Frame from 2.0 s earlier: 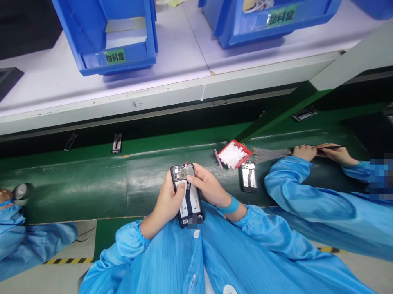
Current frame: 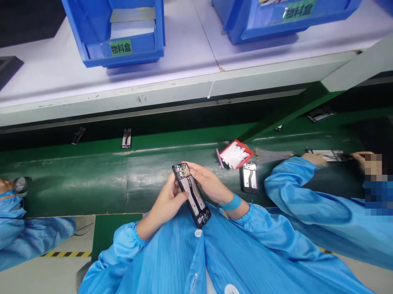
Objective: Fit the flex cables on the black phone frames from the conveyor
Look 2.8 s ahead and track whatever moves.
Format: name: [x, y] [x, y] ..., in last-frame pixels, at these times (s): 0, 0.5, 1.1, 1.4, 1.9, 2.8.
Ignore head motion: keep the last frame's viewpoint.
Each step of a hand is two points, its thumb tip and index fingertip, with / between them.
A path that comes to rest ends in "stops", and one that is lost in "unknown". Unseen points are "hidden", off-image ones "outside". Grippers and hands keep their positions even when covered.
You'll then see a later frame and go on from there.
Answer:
black phone frame: [191, 194] [194, 195] [196, 194] [190, 191] [190, 187] [196, 183]
left hand: [191, 193]/[187, 168] [197, 193]/[188, 165] [199, 194]/[189, 165] [186, 181]/[183, 168] [183, 178]/[182, 165] [198, 189]/[195, 184]
right hand: [188, 169]/[180, 163] [188, 170]/[181, 164] [189, 170]/[182, 165] [192, 173]/[185, 159] [195, 177]/[189, 156] [198, 168]/[197, 163]

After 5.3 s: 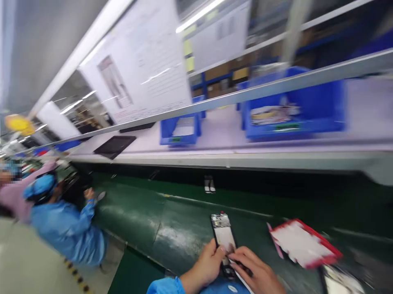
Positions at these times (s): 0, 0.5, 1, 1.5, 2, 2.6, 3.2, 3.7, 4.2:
black phone frame: [225, 243] [225, 239] [212, 234] [222, 235] [236, 261] [243, 258] [249, 257] stops
white backing strip: [243, 281] [235, 274] [274, 230] hidden hidden hidden hidden hidden hidden
left hand: [227, 246]/[229, 243] [227, 249]/[227, 244] [216, 242]/[210, 231] [227, 246]/[223, 235] [228, 256]/[219, 236] [235, 253]/[224, 238] [237, 256]/[226, 242] stops
right hand: [232, 264]/[226, 261] [229, 258]/[227, 253] [283, 226]/[278, 229] [235, 263]/[222, 256] [246, 255]/[241, 254] [243, 256]/[236, 255] [246, 261]/[239, 257] stops

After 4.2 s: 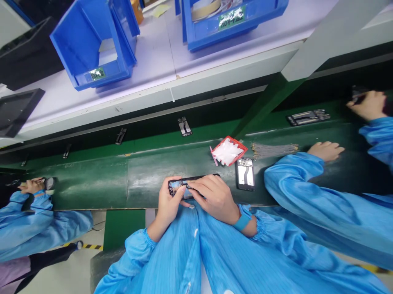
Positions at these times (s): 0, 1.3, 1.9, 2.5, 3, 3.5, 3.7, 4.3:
black phone frame: [193, 186] [191, 180] [190, 181] [185, 190] [181, 187] [187, 193] stops
left hand: [186, 187]/[178, 179] [180, 190]/[175, 181] [183, 189]/[178, 181] [181, 183]/[175, 177] [179, 178]/[176, 168] [188, 180]/[183, 171] [186, 180]/[181, 170] [188, 180]/[183, 175]
right hand: [192, 187]/[188, 186] [192, 178]/[201, 158] [187, 183]/[196, 166] [190, 182]/[189, 180] [189, 184]/[191, 187] [188, 176]/[184, 166] [191, 179]/[182, 163] [187, 182]/[182, 176]

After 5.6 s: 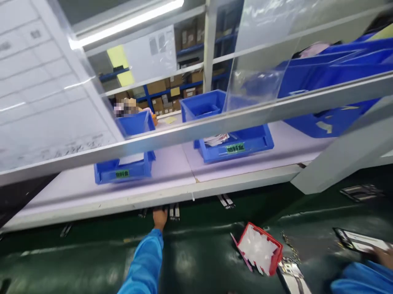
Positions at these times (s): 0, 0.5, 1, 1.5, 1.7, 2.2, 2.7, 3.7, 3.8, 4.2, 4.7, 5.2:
black phone frame: [143, 212] [150, 210] outside outside outside outside outside outside outside outside outside outside
white backing strip: hidden hidden hidden outside outside [254, 272] hidden hidden hidden hidden hidden hidden
left hand: [167, 203]/[163, 203] [156, 212]/[153, 210] [217, 292]/[209, 281] outside/[216, 289] outside outside outside outside outside outside outside outside

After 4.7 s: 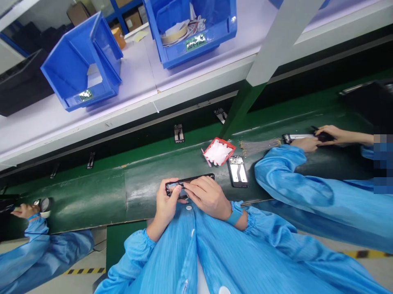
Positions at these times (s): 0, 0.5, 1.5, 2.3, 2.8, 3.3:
black phone frame: [189, 185] [178, 181] [187, 181] [175, 185] [185, 188] [184, 189]
left hand: [182, 186]/[176, 180] [167, 183]/[162, 177] [184, 192]/[175, 185] [174, 178]/[167, 171] [189, 181]/[184, 173] [187, 180]/[183, 172]
right hand: [188, 189]/[181, 187] [198, 175]/[195, 162] [186, 184]/[196, 163] [189, 187]/[189, 190] [187, 178]/[185, 172] [189, 180]/[182, 172]

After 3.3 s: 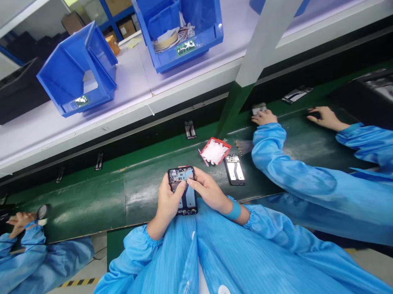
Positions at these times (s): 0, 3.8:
black phone frame: [183, 190] [169, 136]
right hand: [186, 180]/[180, 173] [193, 189]/[195, 190]

